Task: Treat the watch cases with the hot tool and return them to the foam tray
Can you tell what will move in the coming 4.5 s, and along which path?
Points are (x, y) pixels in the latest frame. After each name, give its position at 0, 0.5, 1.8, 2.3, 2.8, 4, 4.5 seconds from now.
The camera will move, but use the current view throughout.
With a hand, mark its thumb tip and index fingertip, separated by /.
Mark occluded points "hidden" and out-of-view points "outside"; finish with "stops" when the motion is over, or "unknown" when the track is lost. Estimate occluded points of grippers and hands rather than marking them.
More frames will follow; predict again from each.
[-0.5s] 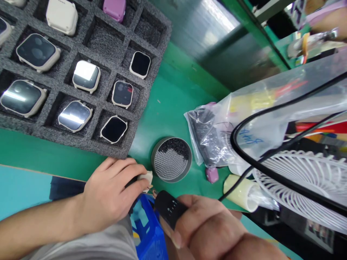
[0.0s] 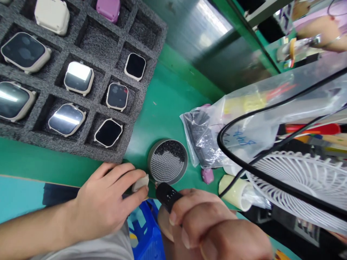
orange electric tool with black tip: (182, 208) (174, 201) hidden hidden hidden outside outside
cream smartwatch case: (139, 183) (140, 184) (85, 26) (92, 37) stops
cream smartwatch case: (52, 14) (52, 14) hidden (56, 16) (88, 84) (138, 178) (139, 183)
left hand: (137, 195)/(147, 188) (137, 194)/(146, 186) outside/(78, 25) (70, 25)/outside (79, 107)/(91, 49) (133, 187)/(144, 180) (139, 193)/(148, 183)
right hand: (188, 255)/(184, 221) (198, 250)/(199, 252) unknown

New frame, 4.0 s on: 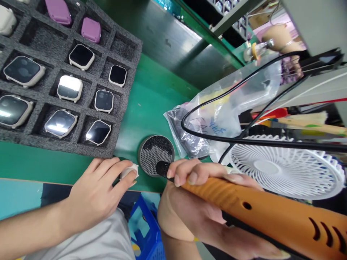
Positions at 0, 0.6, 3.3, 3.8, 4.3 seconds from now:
orange electric tool with black tip: (255, 211) (220, 220) (191, 212) (192, 210) (194, 208)
left hand: (126, 180)/(135, 172) (132, 186)/(139, 175) (131, 183)/(139, 174) stops
right hand: (316, 259)/(235, 180) (254, 257)/(243, 218) (193, 212)/(184, 219) unknown

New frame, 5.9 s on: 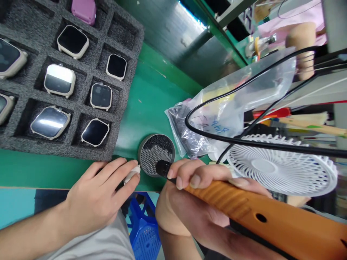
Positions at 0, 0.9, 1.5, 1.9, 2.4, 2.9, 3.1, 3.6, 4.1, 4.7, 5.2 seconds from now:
orange electric tool with black tip: (255, 213) (218, 219) (201, 216) (255, 235) (250, 214) (227, 216) (218, 217) (202, 218) (248, 231) (248, 216) (242, 221)
left hand: (128, 186)/(138, 175) (135, 188)/(141, 176) (135, 186)/(138, 174) (134, 191)/(138, 176) (128, 189)/(135, 180) (133, 187)/(139, 176) (133, 186)/(139, 175) (132, 185)/(138, 175) (132, 187)/(138, 174) (129, 191)/(137, 177) (135, 191)/(139, 177)
right hand: outside/(229, 194) (215, 242)/(203, 219) (202, 204)/(175, 211) unknown

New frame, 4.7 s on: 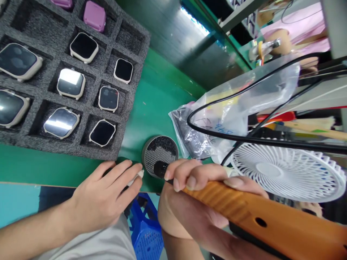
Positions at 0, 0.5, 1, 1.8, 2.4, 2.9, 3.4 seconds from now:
orange electric tool with black tip: (254, 215) (247, 220) (219, 225) (207, 222) outside (285, 234) (255, 242)
left hand: (133, 191)/(140, 178) (139, 191)/(142, 178) (137, 189)/(143, 176) (131, 186)/(142, 177) (139, 196)/(139, 178) (130, 189)/(139, 182) (134, 187)/(142, 180)

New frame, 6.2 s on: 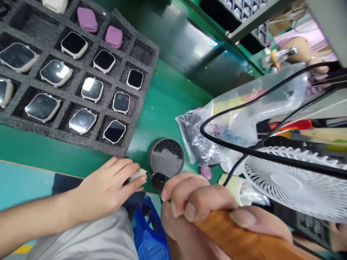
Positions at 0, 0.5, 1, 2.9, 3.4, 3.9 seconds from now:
orange electric tool with black tip: (233, 235) (204, 212) (190, 208) (220, 217) (203, 207) (211, 211)
left hand: (133, 185)/(145, 177) (133, 184)/(143, 176) (136, 185)/(141, 177) (140, 188)/(148, 176) stops
right hand: (246, 238)/(251, 232) (210, 214)/(180, 211) (194, 212)/(164, 205) (228, 246)/(210, 216) (209, 224)/(179, 205) (215, 214)/(189, 192)

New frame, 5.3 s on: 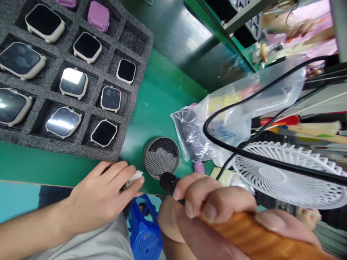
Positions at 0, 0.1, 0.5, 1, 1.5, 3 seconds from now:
orange electric tool with black tip: (244, 233) (234, 234) (215, 228) (201, 222) (223, 237) (229, 228)
right hand: outside/(263, 228) outside/(233, 232) (219, 234)/(187, 221) (215, 216)/(178, 221) (239, 242)/(225, 212) (232, 229)/(227, 211)

